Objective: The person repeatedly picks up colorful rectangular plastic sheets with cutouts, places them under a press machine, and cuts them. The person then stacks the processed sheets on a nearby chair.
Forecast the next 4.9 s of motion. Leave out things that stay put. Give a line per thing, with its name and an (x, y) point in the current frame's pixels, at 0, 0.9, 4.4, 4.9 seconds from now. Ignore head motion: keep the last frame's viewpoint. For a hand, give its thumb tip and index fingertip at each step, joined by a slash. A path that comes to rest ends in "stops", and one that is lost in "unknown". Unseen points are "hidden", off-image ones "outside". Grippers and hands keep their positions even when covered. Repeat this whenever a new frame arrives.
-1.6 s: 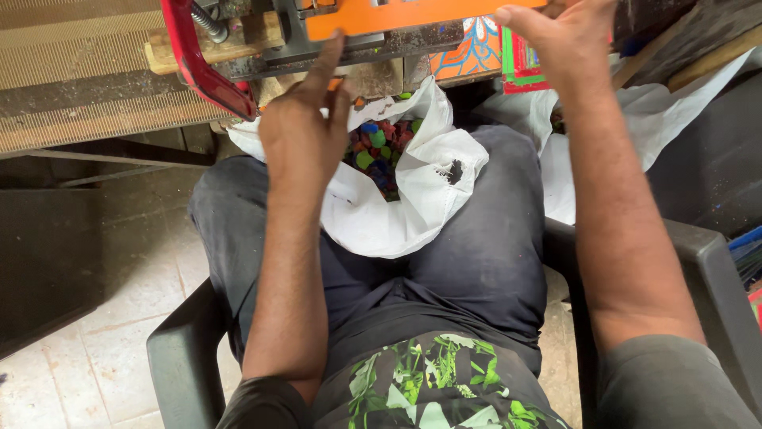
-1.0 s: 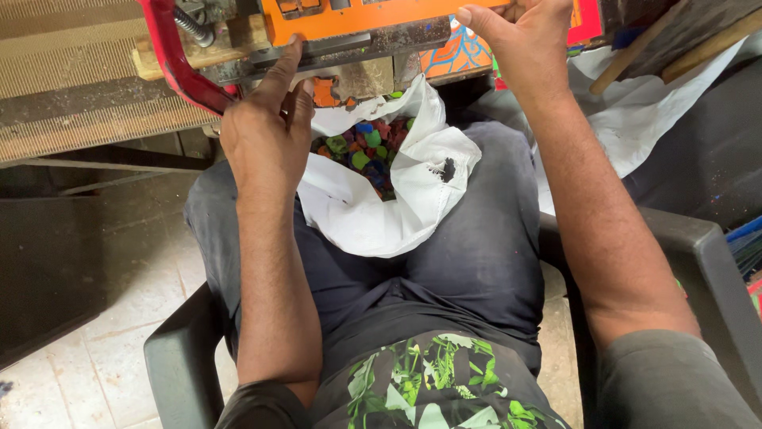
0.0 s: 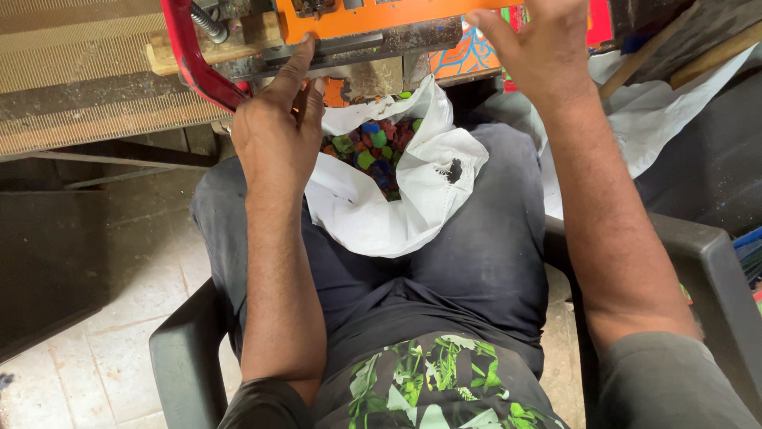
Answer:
orange plastic sheet with cutouts: (399, 7) (397, 5) outside hidden
red plastic sheet with cutouts: (596, 21) (596, 21) (596, 21) (570, 7)
left hand: (319, 83)/(306, 36) (320, 79)/(305, 37) (218, 146)/(223, 150) (367, 179)/(361, 180)
right hand: (477, 24)/(503, 1) (501, 10)/outside (730, 147)/outside (554, 7)/outside

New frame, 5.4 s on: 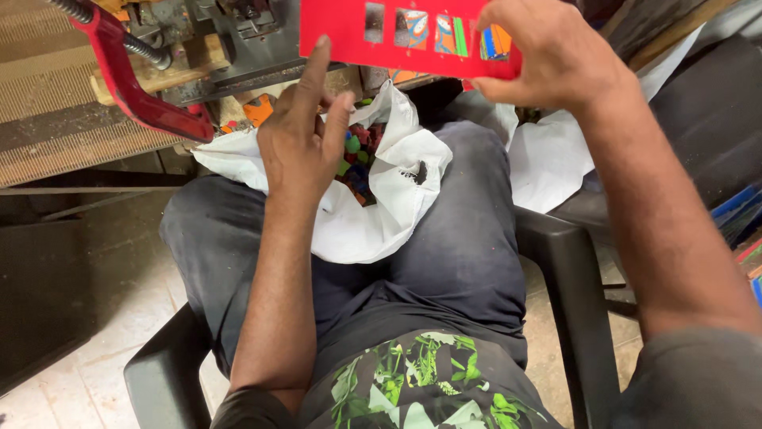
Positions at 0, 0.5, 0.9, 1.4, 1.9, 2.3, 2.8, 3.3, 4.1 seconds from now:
red plastic sheet with cutouts: (411, 30) (390, 11) (390, 8) (388, 7) (375, 11) (340, 16) (344, 17) (343, 16) (337, 15)
left hand: (348, 94)/(317, 45) (319, 66)/(300, 22) (322, 73)/(302, 30) (328, 88)/(304, 43) (312, 93)/(287, 45) (273, 97)/(247, 55) (279, 99)/(250, 54) stops
right hand: (484, 77)/(491, 24) (475, 25)/(501, 12) (478, 15)/(498, 21) (492, 10)/(506, 17) (475, 5)/(499, 25) (430, 14)/(473, 22) (429, 14)/(465, 21) (430, 14)/(470, 26) (433, 22)/outside

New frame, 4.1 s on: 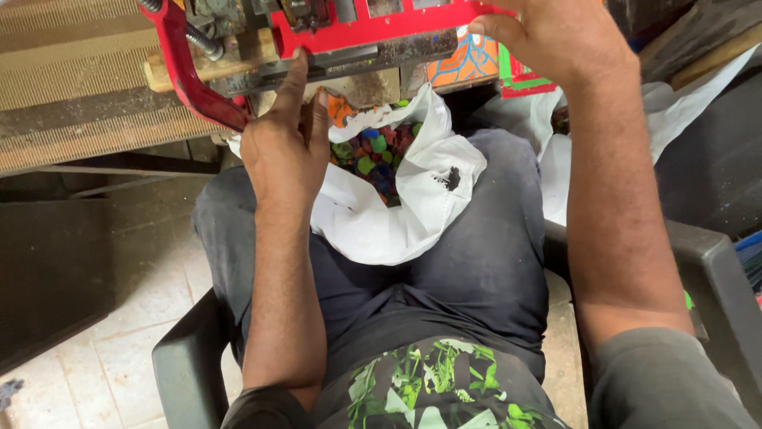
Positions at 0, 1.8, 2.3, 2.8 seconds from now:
red plastic sheet with cutouts: (388, 17) outside outside outside
right hand: (479, 28)/(499, 4) outside outside outside

